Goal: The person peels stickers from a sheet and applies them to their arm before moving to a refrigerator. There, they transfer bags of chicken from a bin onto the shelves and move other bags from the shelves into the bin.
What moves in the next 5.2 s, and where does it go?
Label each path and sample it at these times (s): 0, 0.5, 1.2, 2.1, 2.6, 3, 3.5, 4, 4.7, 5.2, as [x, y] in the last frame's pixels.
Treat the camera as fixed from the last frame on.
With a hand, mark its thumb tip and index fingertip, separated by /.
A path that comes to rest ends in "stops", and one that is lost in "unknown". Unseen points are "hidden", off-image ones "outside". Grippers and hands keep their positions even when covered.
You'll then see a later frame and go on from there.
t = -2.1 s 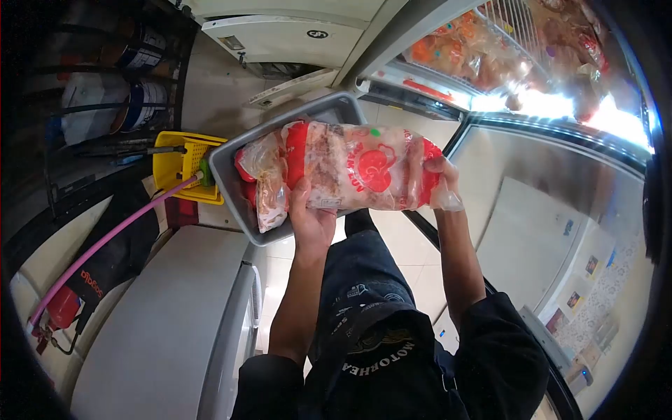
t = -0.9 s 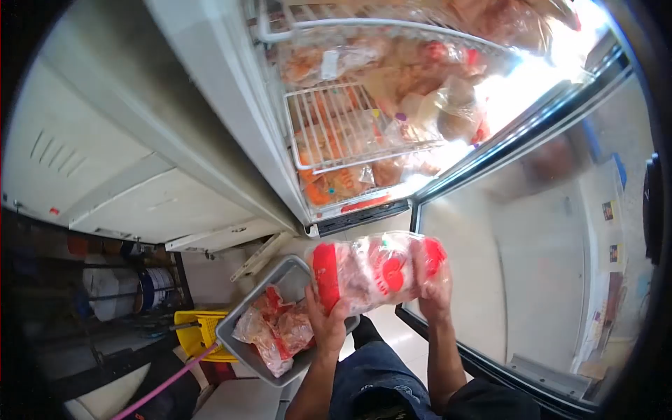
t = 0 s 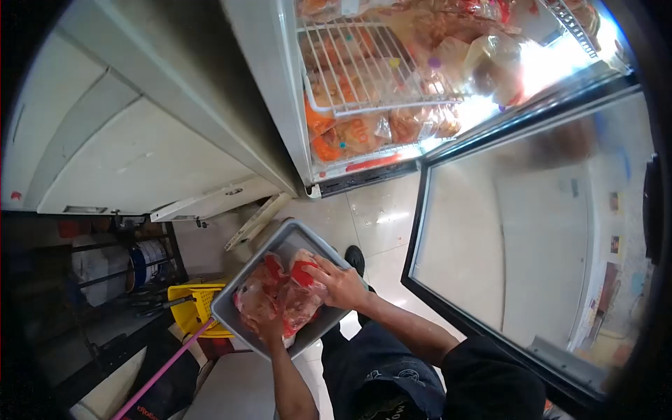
red-printed chicken bag: [301, 294] [288, 308] [293, 288] [327, 273] stops
clear chicken bag with white label: [257, 302] [258, 325] [281, 346] [272, 363] [279, 371] [277, 393] [259, 350] [325, 321] [385, 3] [369, 9]
left hand: [272, 305]/[247, 299] [246, 327]/[241, 329] [289, 360]/[285, 357] [256, 390]/[248, 387] [255, 409]/[258, 411] outside [181, 333]/[184, 328] [208, 331]/[207, 312] [384, 62]/[387, 7] [423, 59]/[390, 3]
right hand: [317, 289]/[308, 269] [322, 264]/[316, 252] [308, 301]/[303, 298] [348, 247]/[354, 247] [304, 311]/[309, 303] [287, 357]/[279, 350] [314, 323]/[298, 327] [412, 282]/[396, 261] [427, 28]/outside [416, 16]/outside

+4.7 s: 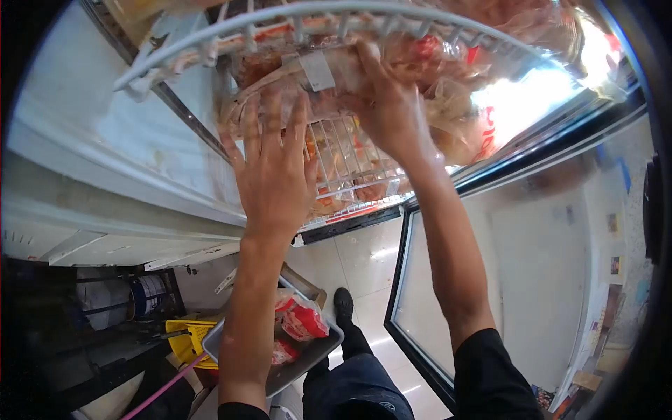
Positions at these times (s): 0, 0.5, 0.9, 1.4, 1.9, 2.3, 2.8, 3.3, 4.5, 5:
red-printed chicken bag: [303, 319] [303, 319] [303, 319] [298, 334] [300, 343] [325, 352] [364, 304] [362, 191] hidden hidden
clear chicken bag with white label: [299, 89] [292, 94] [267, 118] [267, 118] [267, 118] [267, 118] [267, 118] [267, 118] hidden hidden
left hand: [308, 154]/[297, 99] [347, 145]/[310, 85] [296, 403]/[287, 389] [271, 381]/[274, 378] [270, 353]/[292, 350] [278, 357]/[293, 344] [265, 349]/[282, 303] [218, 264]/[251, 221] outside [243, 391]/[254, 384]
right hand: [356, 102]/[371, 45] [360, 77]/[366, 32] [275, 312]/[278, 293] [286, 351]/[292, 328] [298, 350]/[306, 347] [337, 353]/[340, 353] [443, 308]/[448, 279] [471, 285]/[514, 176] [289, 283]/[290, 277] [299, 344]/[306, 334]

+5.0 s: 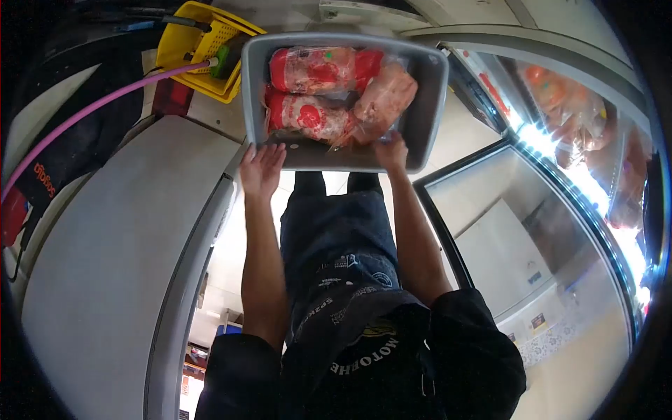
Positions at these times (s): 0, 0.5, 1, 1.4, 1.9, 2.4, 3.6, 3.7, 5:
red-printed chicken bag: [382, 102] [384, 95] [385, 97] [384, 96] [378, 96] [374, 122] [380, 146] [380, 146] hidden
red-printed chicken bag: [308, 118] [309, 117] [298, 122] [299, 122] [294, 126] [301, 122] [301, 122] [301, 122] hidden
left hand: [248, 146]/[267, 142] [266, 125]/[269, 126] [248, 152]/[267, 147] [255, 148]/[268, 170] [259, 153]/[278, 160] [335, 146]/[343, 160] [256, 196]/[266, 171] [256, 201]/[270, 180] [457, 356]/[457, 351]
right hand: [373, 137]/[385, 133] [357, 114]/[396, 117] [359, 117]/[398, 113] [372, 107]/[379, 103] [389, 98]/[372, 93] [392, 120]/[377, 126] [344, 310]/[347, 305] [349, 319]/[352, 312] [389, 346]/[387, 344]

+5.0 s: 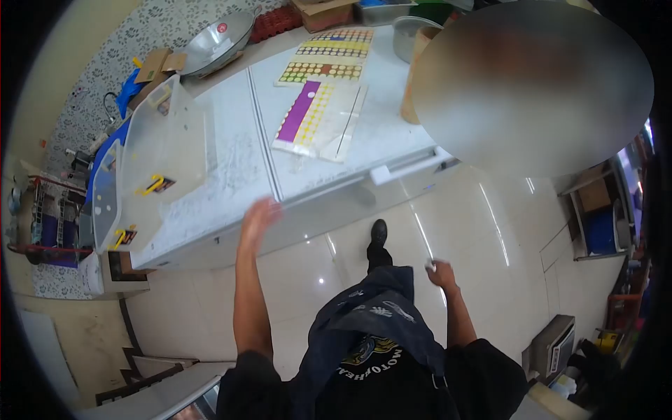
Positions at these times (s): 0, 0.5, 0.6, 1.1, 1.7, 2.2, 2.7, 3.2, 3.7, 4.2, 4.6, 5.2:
purple and yellow sticker sheet: [320, 118] [335, 111] [331, 109] [310, 107] [288, 88] [278, 95] [281, 100] [273, 89] [262, 65] [277, 80] [266, 80] [273, 91]
round white sticker: hidden hidden hidden hidden hidden hidden [289, 84] [255, 148] [255, 162] stops
left hand: [267, 203]/[272, 199] [321, 107]/[292, 104] [318, 103]/[301, 105] [294, 114]/[300, 111] [271, 111]/[277, 102] [261, 111]/[271, 101] [261, 113]/[270, 106] [254, 101]/[260, 97] [243, 94]/[247, 81] [251, 103]/[255, 89] [246, 102]/[250, 87] [244, 108]/[248, 94]
right hand: [425, 268]/[428, 262] [345, 130]/[343, 123] [347, 134]/[344, 126] [319, 113]/[323, 99] [295, 89]/[297, 81] [294, 92]/[292, 87] [297, 92]/[297, 91] [271, 153]/[268, 149] [283, 70]/[283, 60] [283, 73]/[281, 66] [281, 76]/[281, 70] [289, 75]/[288, 73]

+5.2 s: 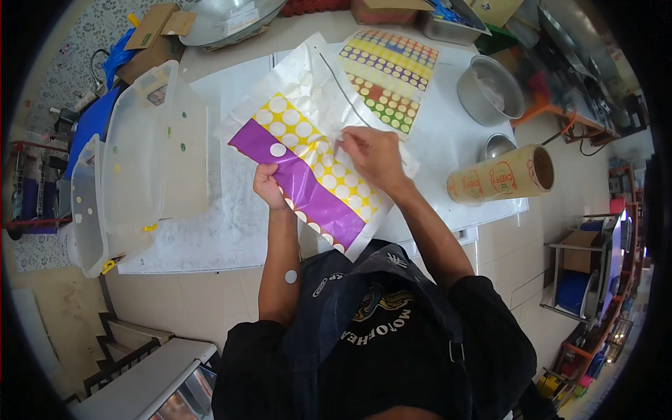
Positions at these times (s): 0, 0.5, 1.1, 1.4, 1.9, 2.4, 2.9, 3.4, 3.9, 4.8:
purple and yellow sticker sheet: [317, 147] [317, 180] [317, 180] hidden hidden hidden hidden hidden hidden hidden
round white sticker: [340, 138] [321, 308] [312, 383] [293, 415] outside outside outside outside outside outside
left hand: [271, 164]/[279, 140] [280, 228]/[265, 226] [394, 393]/[399, 387] outside outside outside outside outside outside outside
right hand: [349, 138]/[347, 131] [360, 184]/[356, 187] [307, 377]/[307, 376] [298, 360]/[300, 358] outside outside outside outside outside outside

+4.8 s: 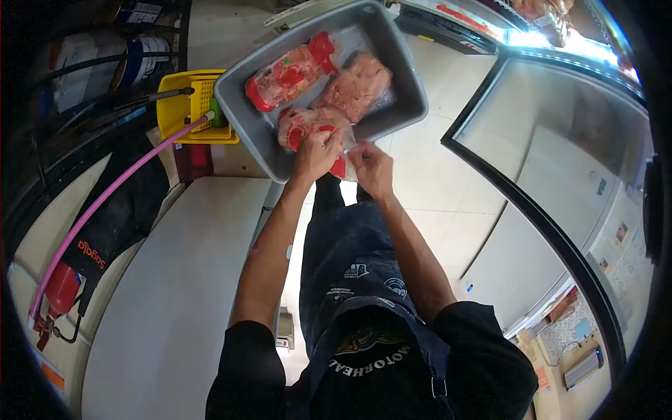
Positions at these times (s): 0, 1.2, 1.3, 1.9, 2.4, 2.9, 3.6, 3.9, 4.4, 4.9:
red-printed chicken bag: [355, 88] [360, 78] [359, 85] [372, 58] [485, 46] [519, 71] [466, 93] [461, 69] [538, 71] hidden
red-printed chicken bag: [313, 134] [322, 133] [320, 136] [313, 127] [295, 111] stops
gray plastic bin: [320, 89] [320, 89] [320, 89] [320, 89] [320, 89] [316, 122] [309, 108] stops
round white sticker: [350, 153] hidden hidden hidden [398, 66] hidden hidden hidden hidden hidden
left hand: [340, 131]/[336, 147] [348, 141]/[337, 119] [335, 130]/[320, 106] [324, 131]/[317, 113] [406, 69]/[435, 66] [320, 77]/[320, 68] [351, 80]/[370, 85] [422, 87]/[401, 54] [515, 83]/[493, 31] unknown
right hand: [353, 152]/[358, 149] [352, 99]/[334, 90] [353, 93]/[339, 81] [371, 80]/[345, 46] [493, 58]/[471, 18] [516, 91]/[501, 61] [475, 109]/[464, 82] [507, 106]/[489, 61] [600, 116]/[587, 78] unknown

